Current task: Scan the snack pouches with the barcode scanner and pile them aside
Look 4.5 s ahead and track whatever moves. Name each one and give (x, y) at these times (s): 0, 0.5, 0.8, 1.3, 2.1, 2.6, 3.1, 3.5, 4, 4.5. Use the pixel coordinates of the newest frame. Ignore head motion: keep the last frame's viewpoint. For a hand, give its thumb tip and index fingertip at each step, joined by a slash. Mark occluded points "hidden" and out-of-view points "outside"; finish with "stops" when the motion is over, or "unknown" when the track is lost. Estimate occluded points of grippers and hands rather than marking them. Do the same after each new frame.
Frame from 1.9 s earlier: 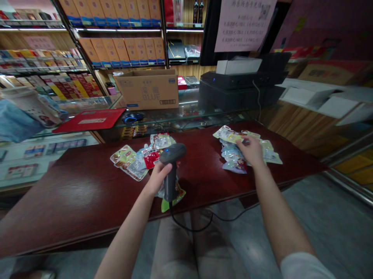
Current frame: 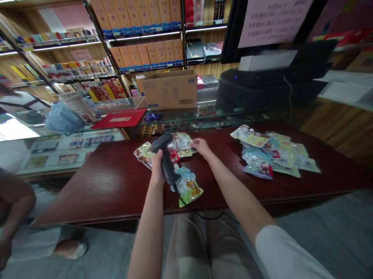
black barcode scanner: (166, 154) (169, 154) (178, 158) (181, 159) (181, 159) (179, 157) (173, 156) (168, 154) (155, 161) (155, 164)
yellow snack pouch: (182, 141) (196, 130) (200, 127) (201, 127) (202, 126) (256, 128) (257, 133) (258, 136) stops
left hand: (160, 149)/(168, 153) (167, 149)/(171, 156) (177, 152)/(181, 158) (183, 153)/(186, 158) (182, 154)/(185, 158) (177, 152)/(182, 158) (171, 150)/(174, 156) (165, 149)/(169, 157) (152, 154)/(160, 160) (152, 158)/(160, 164)
right hand: (189, 145)/(191, 143) (200, 137)/(204, 134) (203, 138)/(205, 129) (205, 136)/(205, 129) (206, 132)/(206, 128) (259, 128)/(261, 122) unknown

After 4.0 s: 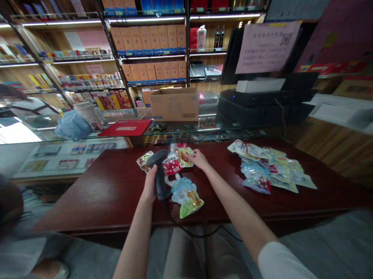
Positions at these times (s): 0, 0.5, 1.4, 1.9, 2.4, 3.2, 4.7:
black barcode scanner: (159, 170) (159, 173) (176, 167) (201, 172) (200, 174) (192, 167) (170, 164)
yellow snack pouch: (185, 157) (186, 155) (213, 139) (228, 145) (226, 147) (228, 140) (263, 155)
left hand: (157, 163)/(163, 169) (156, 167)/(162, 173) (176, 164)/(179, 169) (203, 169)/(206, 175) (201, 169)/(205, 177) (192, 161)/(197, 167) (168, 156)/(174, 165)
right hand: (186, 156)/(191, 154) (188, 159)/(192, 150) (212, 145)/(209, 141) (219, 141)/(215, 135) (218, 142)/(212, 136) (229, 135)/(225, 136) (196, 158)/(200, 153)

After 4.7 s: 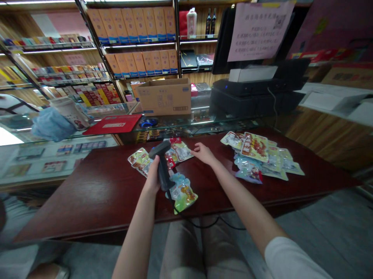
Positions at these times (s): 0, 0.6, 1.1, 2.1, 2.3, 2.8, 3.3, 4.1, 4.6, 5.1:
black barcode scanner: (161, 161) (163, 163) (165, 164) (195, 166) (195, 165) (178, 157) (175, 157) (174, 157) (154, 158) (150, 159)
yellow snack pouch: (182, 150) (184, 150) (197, 145) (220, 140) (222, 140) (245, 138) (255, 144) (256, 146) (253, 147) (253, 147)
left hand: (158, 153)/(166, 162) (160, 155)/(168, 163) (163, 156)/(170, 163) (197, 157)/(204, 167) (196, 158)/(202, 165) (176, 147)/(184, 154) (174, 147)/(180, 154) (173, 146)/(179, 154) (151, 149)/(160, 156) (147, 152)/(154, 162)
right hand: (189, 153)/(193, 147) (189, 159)/(193, 150) (201, 153)/(205, 145) (221, 153)/(227, 146) (222, 152)/(229, 145) (245, 148)/(259, 138) (253, 151)/(268, 145) (254, 154)/(273, 151) (224, 150)/(226, 144) (182, 145)/(178, 141)

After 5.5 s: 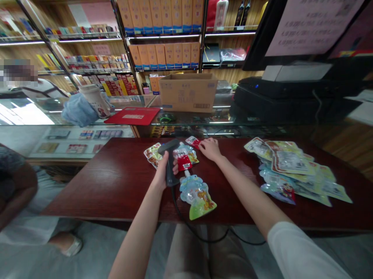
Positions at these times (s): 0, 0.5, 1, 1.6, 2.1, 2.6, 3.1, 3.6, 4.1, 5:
black barcode scanner: (170, 158) (171, 159) (181, 159) (210, 163) (212, 165) (203, 159) (196, 156) (189, 153) (174, 148) (161, 156)
red and white snack packet: (195, 143) (201, 147) (229, 145) (244, 146) (243, 147) (293, 141) (290, 144) (287, 146) (291, 150) (291, 150)
left hand: (168, 151)/(173, 159) (171, 152)/(174, 161) (180, 152)/(185, 160) (217, 156)/(215, 165) (218, 160)/(220, 166) (207, 152)/(211, 159) (200, 147)/(205, 154) (192, 143)/(198, 152) (174, 137)/(182, 146) (160, 146)/(168, 152)
right hand: (199, 145)/(199, 147) (204, 154)/(207, 144) (222, 151)/(223, 144) (244, 141)/(237, 143) (241, 143)/(236, 144) (294, 138)/(296, 136) unknown

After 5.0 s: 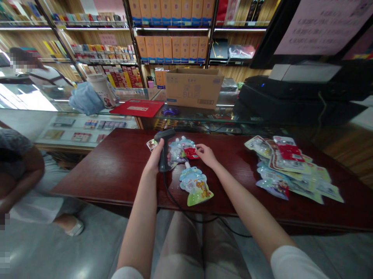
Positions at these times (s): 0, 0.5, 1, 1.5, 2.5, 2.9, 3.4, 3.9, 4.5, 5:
black barcode scanner: (164, 146) (174, 148) (202, 153) (203, 158) (202, 158) (202, 158) (203, 158) (202, 159) (197, 153) (196, 153)
red and white snack packet: (191, 152) (203, 148) (245, 138) (243, 138) (315, 155) (308, 155) (269, 154) (243, 161) stops
blue and green spouted jelly pouch: (195, 185) (195, 185) (195, 185) (195, 185) (195, 185) (195, 185) (195, 185) (195, 185) (195, 185) (207, 179)
left hand: (163, 137)/(170, 144) (175, 139)/(179, 147) (207, 146)/(208, 155) (207, 151)/(211, 160) (206, 151)/(212, 157) (207, 152)/(212, 158) (208, 152)/(212, 158) (207, 151)/(212, 158) (199, 146)/(207, 153) (199, 145)/(207, 151)
right hand: (195, 151)/(194, 148) (203, 148)/(204, 147) (239, 142)/(245, 140) (237, 142)/(243, 141) (322, 159)/(323, 153) (312, 162)/(309, 157) (268, 155)/(264, 150) (262, 155)/(259, 151) (207, 180)/(209, 171) (213, 174)/(211, 175)

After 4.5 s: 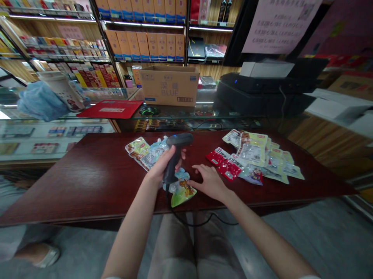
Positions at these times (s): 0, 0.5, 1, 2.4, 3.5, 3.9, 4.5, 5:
black barcode scanner: (175, 153) (175, 153) (173, 153) (178, 155) (172, 153) (170, 152) (167, 151) (159, 156)
blue and green spouted jelly pouch: (182, 188) (190, 177) (194, 169) (211, 137) (214, 150) (216, 149) (223, 146) (225, 148)
left hand: (176, 145)/(187, 151) (176, 144)/(187, 149) (174, 144)/(186, 150) (180, 148)/(187, 155) (175, 144)/(179, 152) (174, 143)/(178, 154) (169, 143)/(174, 154) (157, 149)/(167, 158)
right hand: (190, 178)/(192, 168) (196, 171)/(194, 172) (199, 160)/(198, 161) (211, 141)/(214, 138) (219, 148)/(222, 143) (206, 159)/(204, 150) (213, 156)/(212, 150) (206, 150)/(204, 148)

